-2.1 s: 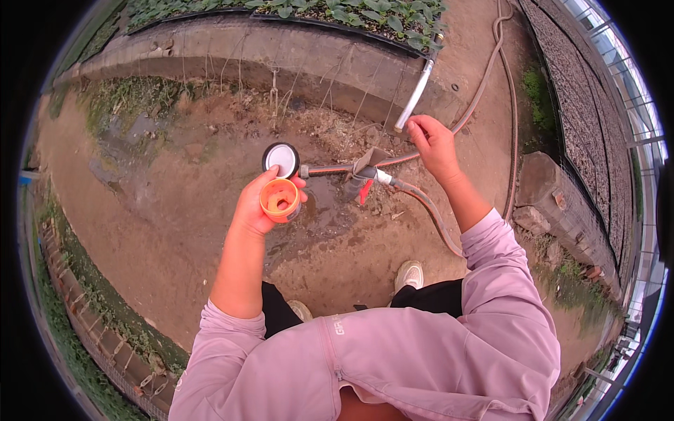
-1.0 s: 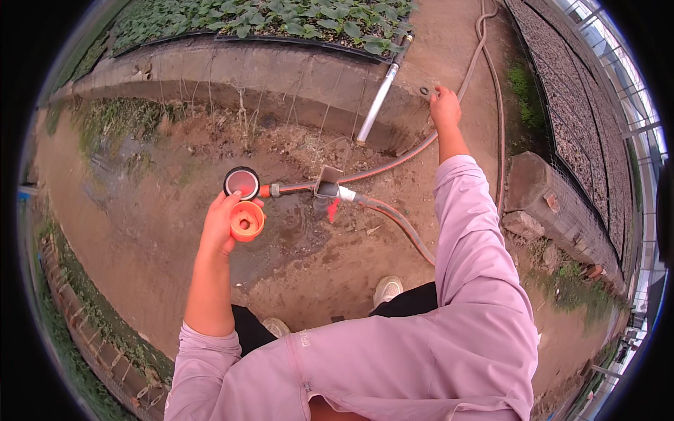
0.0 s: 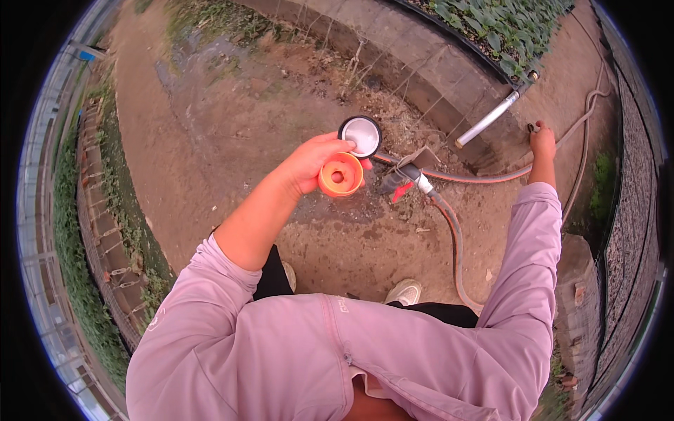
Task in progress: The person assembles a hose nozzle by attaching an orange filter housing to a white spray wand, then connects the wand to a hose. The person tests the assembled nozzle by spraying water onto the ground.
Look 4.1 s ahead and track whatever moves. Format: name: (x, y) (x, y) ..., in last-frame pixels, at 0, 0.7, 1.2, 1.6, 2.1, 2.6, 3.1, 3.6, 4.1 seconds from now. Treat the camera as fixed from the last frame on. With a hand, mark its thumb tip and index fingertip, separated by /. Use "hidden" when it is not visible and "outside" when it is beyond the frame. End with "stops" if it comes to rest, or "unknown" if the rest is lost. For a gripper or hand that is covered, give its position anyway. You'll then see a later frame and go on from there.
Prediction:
orange nozzle housing: (340, 175) (339, 172) (347, 146) (344, 139) (344, 140) (354, 145) (346, 138) stops
black-rimmed spray cap: (360, 137) (366, 129) (382, 118) (366, 137) (364, 140) (375, 140) (367, 137) stops
left hand: (352, 144)/(361, 146) (345, 128)/(362, 149) (343, 138)/(349, 127) (352, 153)/(346, 122) (351, 158)/(347, 120) (366, 168)/(363, 120) (355, 162)/(353, 111) (350, 150)/(346, 121) (349, 142)/(345, 120)
right hand: (536, 131)/(539, 121) (386, 126)/(369, 104) (403, 109)/(377, 106) (372, 137)/(363, 113) (366, 150)/(360, 116) (381, 131)/(372, 123) (372, 161)/(365, 113) stops

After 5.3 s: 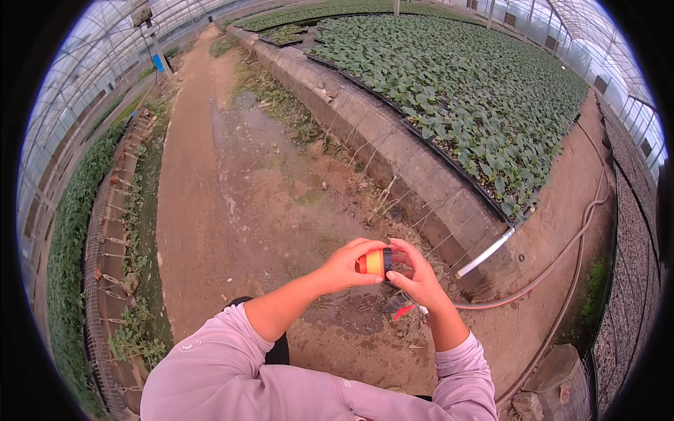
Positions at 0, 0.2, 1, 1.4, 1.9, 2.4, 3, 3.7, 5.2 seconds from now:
orange nozzle housing: (372, 263) (379, 271) (377, 276) (374, 290) (375, 277) (373, 280) (368, 283) (374, 287) (358, 234)
black-rimmed spray cap: (388, 264) (394, 273) (393, 274) (390, 285) (386, 279) (390, 280) (386, 281) (389, 283) (365, 223)
left hand: (381, 283)/(386, 248) (383, 289)/(388, 246) (383, 271)/(383, 242) (380, 281)/(391, 263) (379, 299)/(388, 249) (379, 299)/(391, 257) (377, 305)/(389, 259) (381, 304)/(392, 248) (381, 240)/(365, 211)
right hand: (394, 264)/(395, 243) (395, 261)/(393, 260) (398, 273)/(395, 247) (387, 302)/(383, 264) (383, 298)/(394, 272) (384, 295)/(391, 267) (377, 296)/(390, 266) (383, 290)/(394, 269) (419, 302)/(412, 308)

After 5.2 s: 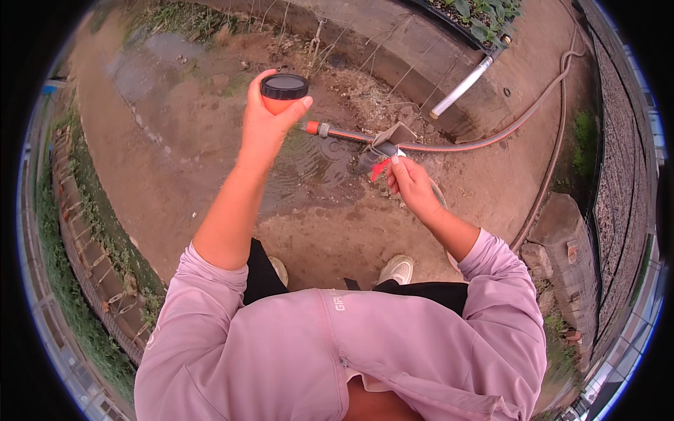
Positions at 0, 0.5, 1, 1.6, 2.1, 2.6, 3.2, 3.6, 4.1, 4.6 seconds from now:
orange nozzle housing: (280, 103) (296, 112) (279, 103) (278, 115) (277, 93) (282, 99) (248, 83) (256, 91) (249, 88) (246, 83)
black-rimmed spray cap: (284, 86) (302, 100) (276, 85) (273, 99) (267, 77) (275, 77) (232, 67) (243, 73) (236, 69) (234, 65)
silver spray wand with black grip: (487, 62) (487, 62) (487, 62) (485, 67) (568, 29) (382, 20) (235, 30) (252, 41) (275, 54) (272, 58)
small black rubber washer: (507, 92) (507, 92) (507, 92) (507, 92) (507, 92) (507, 92) (507, 92) (507, 92) (505, 91) (226, 102)
left hand: (311, 99)/(280, 72) (310, 100)/(297, 91) (258, 80)/(277, 83) (261, 95)/(280, 103) (244, 84)/(289, 79) (221, 85)/(322, 80) (202, 87)/(255, 68) (211, 87)/(262, 77) (201, 87)/(272, 76) (201, 86)/(272, 80)
right hand: (392, 160)/(386, 168) (389, 156)/(375, 167) (374, 214)/(377, 224) (476, 80)/(471, 74) (554, 29)/(567, 42) outside (472, 45)/(464, 47) (503, 96)/(511, 91) (505, 91)/(510, 90) (273, 93)/(270, 81)

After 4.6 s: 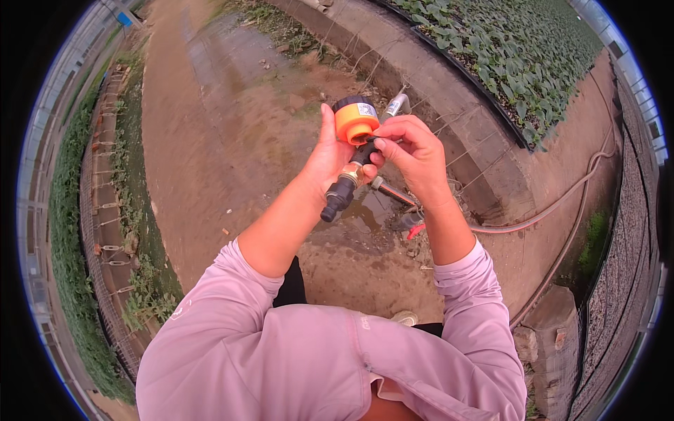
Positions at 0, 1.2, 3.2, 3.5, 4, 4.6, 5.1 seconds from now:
orange nozzle housing: (357, 122) (327, 94) (303, 86) (312, 86) (341, 99) (336, 100) (321, 95)
black-rimmed spray cap: (353, 102) (321, 77) (295, 70) (306, 70) (342, 79) (334, 81) (320, 79)
silver spray wand with black grip: (390, 114) (318, 116) (308, 105) (305, 102) (407, 65) (516, 80) (411, 37)
small black rubber washer: (370, 137) (275, 81) hidden hidden hidden hidden hidden
left hand: (319, 105)/(377, 128) (303, 89)/(354, 97) (267, 80)/(318, 83) (275, 76)/(330, 85) (308, 75)/(365, 89) (308, 78)/(352, 91) (289, 79)/(339, 86)
right hand: (383, 141)/(384, 131) (330, 102)/(330, 72) (379, 147)/(373, 148) (362, 108)/(356, 120) (429, 71)/(417, 82) (534, 88)/(518, 92) (427, 72)/(433, 81)

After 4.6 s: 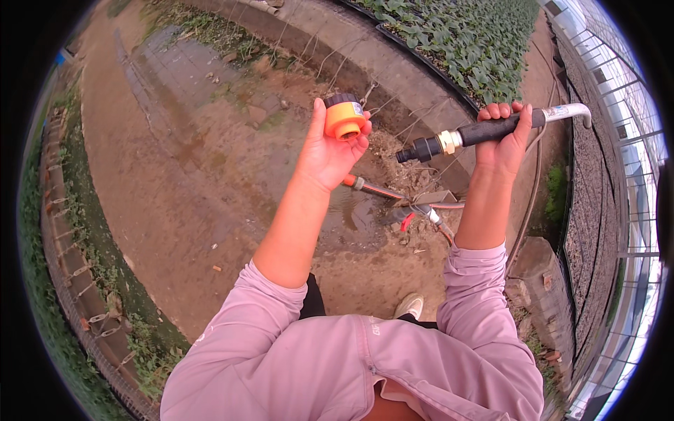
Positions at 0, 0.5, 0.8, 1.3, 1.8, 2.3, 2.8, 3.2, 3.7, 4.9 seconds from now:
orange nozzle housing: (344, 120) (327, 116) (313, 112) (262, 104) (256, 102) (240, 97) (247, 85) (265, 96) (344, 140) (353, 135)
black-rimmed spray cap: (340, 100) (324, 98) (308, 95) (246, 94) (242, 90) (225, 86) (238, 65) (262, 67) (369, 124) (374, 109)
silver spray wand with black grip: (532, 119) (459, 84) (432, 108) (412, 188) (403, 200) (383, 204) (326, 230) (278, 237) (234, 204) (249, 181)
left hand: (312, 99)/(357, 109) (289, 100)/(344, 104) (273, 99)/(327, 99) (224, 111)/(266, 94) (221, 111)/(268, 88) (206, 113)/(255, 81) (211, 94)/(276, 83) (253, 110)/(297, 98) (362, 161)/(334, 98) (374, 151)/(311, 61)
right hand: (528, 107)/(513, 108) (446, 96)/(444, 101) (418, 128)/(417, 120) (410, 206)/(417, 182) (400, 215)/(402, 193) (381, 221)/(378, 202) (328, 244)/(329, 226) (341, 225)/(322, 173) (378, 175)/(319, 111) (365, 165)/(354, 84)

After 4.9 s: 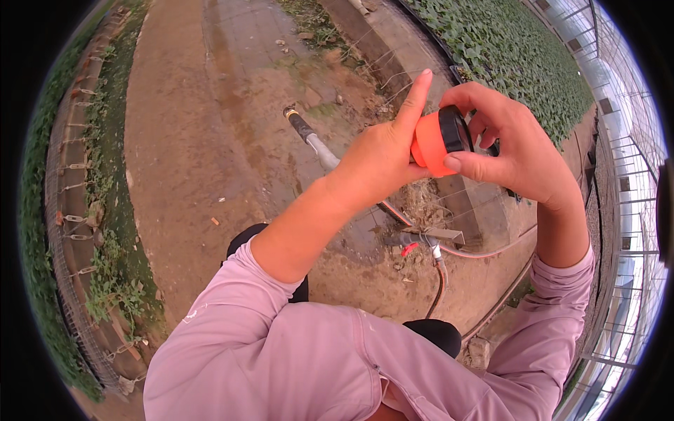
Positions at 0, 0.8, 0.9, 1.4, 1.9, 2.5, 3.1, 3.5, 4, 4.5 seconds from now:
orange nozzle housing: (431, 144) (431, 143) (437, 150) (440, 153) (433, 156) (483, 150) (423, 120) (433, 96) (499, 53) (246, 73)
black-rimmed spray cap: (455, 132) (458, 135) (462, 142) (470, 149) (459, 138) (517, 143) (446, 74) (487, 63) (512, 58) (258, 61)
silver spray wand with black grip: (316, 144) (322, 151) (323, 145) (312, 161) (360, 161) (431, 163) (405, 206) (389, 189) (356, 116) (245, 177)
left hand: (430, 167)/(418, 72) (436, 166)/(414, 61) (437, 171)/(418, 69) (444, 175)/(422, 71) (445, 182)/(422, 80) (455, 185)/(446, 159) (436, 144)/(426, 126) (424, 123)/(408, 97) (368, 152)/(350, 147) (281, 182)/(273, 191)
right hand: (449, 166)/(451, 106) (440, 156)/(453, 101) (446, 153)/(456, 108) (452, 179)/(465, 110) (454, 165)/(451, 123) (494, 159)/(495, 113) (427, 105)/(455, 69) (462, 56)/(472, 66) (548, 131)/(535, 117) (426, 240)/(425, 239)

